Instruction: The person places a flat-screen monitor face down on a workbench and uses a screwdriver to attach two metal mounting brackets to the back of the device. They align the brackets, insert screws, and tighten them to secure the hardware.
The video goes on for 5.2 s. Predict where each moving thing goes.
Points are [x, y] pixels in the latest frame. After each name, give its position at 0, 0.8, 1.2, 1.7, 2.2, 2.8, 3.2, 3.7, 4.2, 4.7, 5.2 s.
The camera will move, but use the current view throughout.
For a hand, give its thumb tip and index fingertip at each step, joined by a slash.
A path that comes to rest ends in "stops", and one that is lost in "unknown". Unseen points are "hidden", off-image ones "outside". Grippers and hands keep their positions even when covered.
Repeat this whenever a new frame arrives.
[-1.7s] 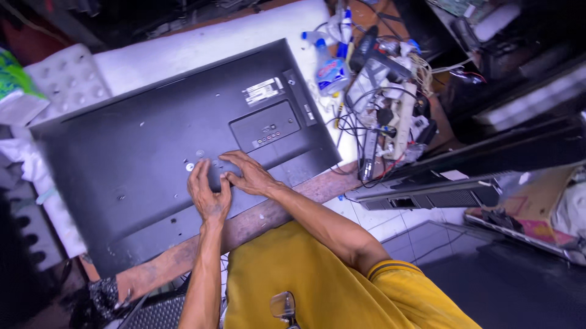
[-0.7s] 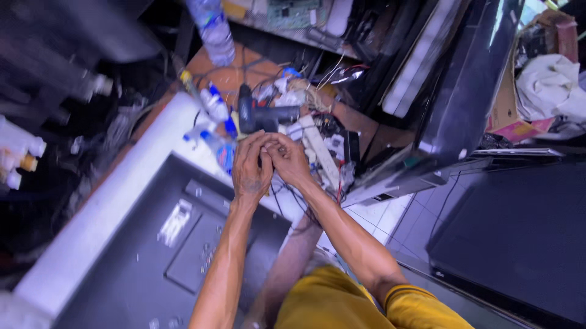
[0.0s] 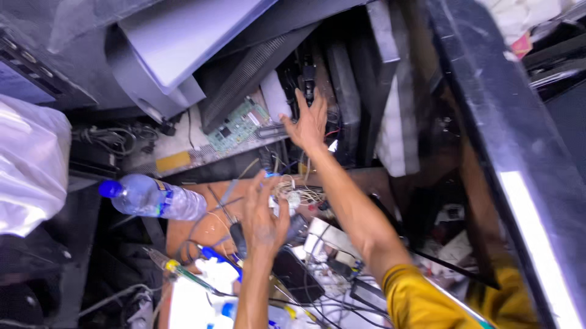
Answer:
black metal mounting bracket: hidden hidden [288, 234] outside outside outside outside outside outside outside outside
black metal mounting bracket: [309, 80] [316, 81] [302, 231] outside outside outside outside outside stops
left hand: [282, 198]/[278, 178] [300, 207]/[297, 188] [290, 269]/[274, 246] outside outside outside outside outside outside outside outside
right hand: [283, 116]/[298, 91] [302, 102]/[304, 105] [307, 264]/[306, 274] outside outside outside outside outside outside outside outside

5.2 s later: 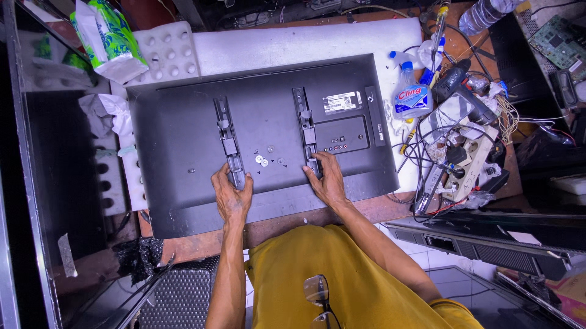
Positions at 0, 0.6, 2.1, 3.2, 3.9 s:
right hand: [305, 167]/[312, 154] [304, 164]/[312, 148] [308, 175]/[319, 148] [308, 177]/[312, 154] [269, 171]/[264, 167]

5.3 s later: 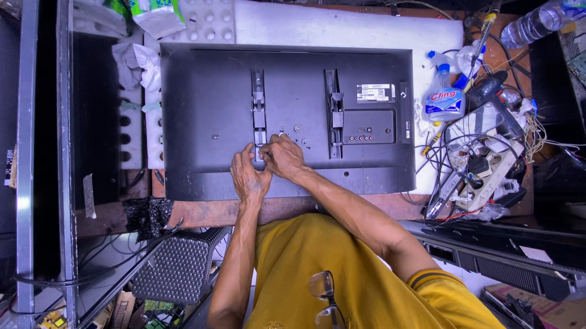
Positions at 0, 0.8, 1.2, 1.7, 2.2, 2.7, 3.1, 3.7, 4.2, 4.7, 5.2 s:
yellow and black screwdriver: [430, 143] [430, 143] [430, 143] [430, 143] [438, 138] [446, 134] [433, 149] [386, 147] [390, 153] [394, 156] [386, 150]
small metal washer with screw: [305, 142] [305, 142] [305, 142] [305, 142] [305, 142] [305, 142] [305, 142] hidden hidden [317, 147] [327, 155]
left hand: [264, 160]/[253, 145] [264, 163]/[253, 144] [264, 159]/[253, 142] [279, 159]/[243, 139] [303, 165]/[267, 145] [319, 173]/[309, 151] [311, 173]/[301, 153] [295, 159]/[290, 145] [310, 146]/[308, 139] [318, 148]/[319, 141] [326, 155]/[328, 149]
right hand: [263, 156]/[264, 158] [261, 161]/[266, 160] [263, 159]/[266, 157] [387, 132]/[383, 127] [414, 149]/[430, 142] [433, 147]/[441, 142] [427, 166]/[432, 159] [393, 154]/[400, 145] [389, 154]/[394, 147] [395, 158]/[406, 144] [393, 152]/[418, 134]

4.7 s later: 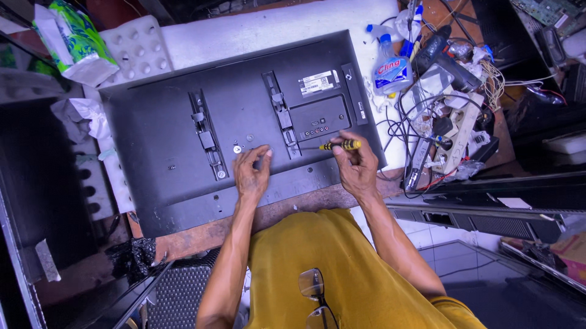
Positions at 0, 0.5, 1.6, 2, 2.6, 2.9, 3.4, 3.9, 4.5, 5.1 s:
yellow and black screwdriver: [335, 145] [325, 142] [302, 147] [304, 146] [314, 146] [316, 145] [317, 146] [308, 144] [304, 145] [298, 147]
small metal washer with screw: [268, 154] [284, 157] [297, 156] [298, 157] [294, 156] [293, 156] [293, 155] [294, 157] hidden hidden
left hand: [269, 154]/[268, 148] [282, 158]/[283, 152] [298, 170]/[294, 151] [301, 164]/[296, 151] [296, 161]/[294, 156] stops
right hand: [337, 147]/[343, 131] [333, 143]/[350, 119] [307, 153]/[300, 143] [309, 153]/[303, 142] [317, 151]/[313, 135] [319, 151]/[317, 135] [320, 151]/[319, 135] [310, 150]/[308, 135] [307, 151]/[303, 139] [301, 155]/[294, 142]

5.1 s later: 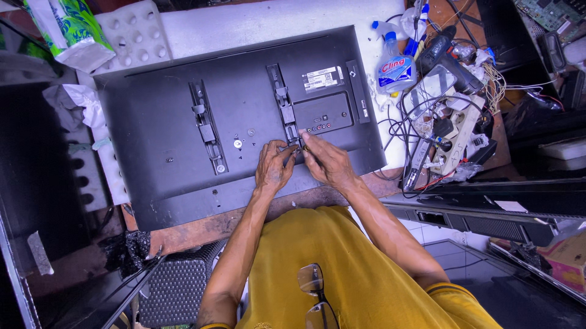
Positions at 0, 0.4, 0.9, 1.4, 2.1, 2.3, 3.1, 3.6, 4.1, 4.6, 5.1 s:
left hand: [294, 155]/[296, 148] [293, 156]/[295, 148] [293, 155]/[296, 147] [294, 156]/[297, 146] [297, 155]/[295, 146] [298, 154]/[295, 146] [297, 156]/[295, 148] [297, 155]/[294, 148] [299, 157]/[293, 146] [300, 158]/[293, 147] [306, 150]/[305, 147]

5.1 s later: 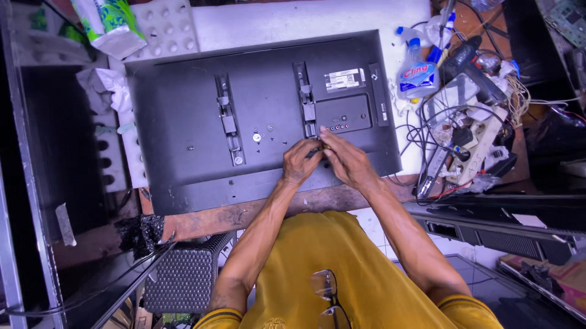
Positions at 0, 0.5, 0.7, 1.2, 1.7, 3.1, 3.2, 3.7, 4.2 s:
yellow and black screwdriver: [323, 144] [321, 144] [281, 148] [229, 159] [228, 159] [225, 157] [225, 158] [225, 165] hidden
left hand: [324, 148]/[324, 145] [318, 152]/[316, 142] [262, 156]/[231, 138] [249, 160]/[226, 145] [249, 161]/[234, 154] [246, 163]/[239, 159] [246, 163]/[239, 159] [243, 164]/[239, 161] [242, 163]/[237, 156]
right hand: [324, 148]/[317, 137] [317, 148]/[316, 132] [287, 150]/[284, 137] [232, 160]/[220, 151] [235, 159]/[223, 151] [229, 159]/[215, 148] [231, 160]/[217, 150] [235, 166]/[221, 157] [215, 176]/[201, 164]

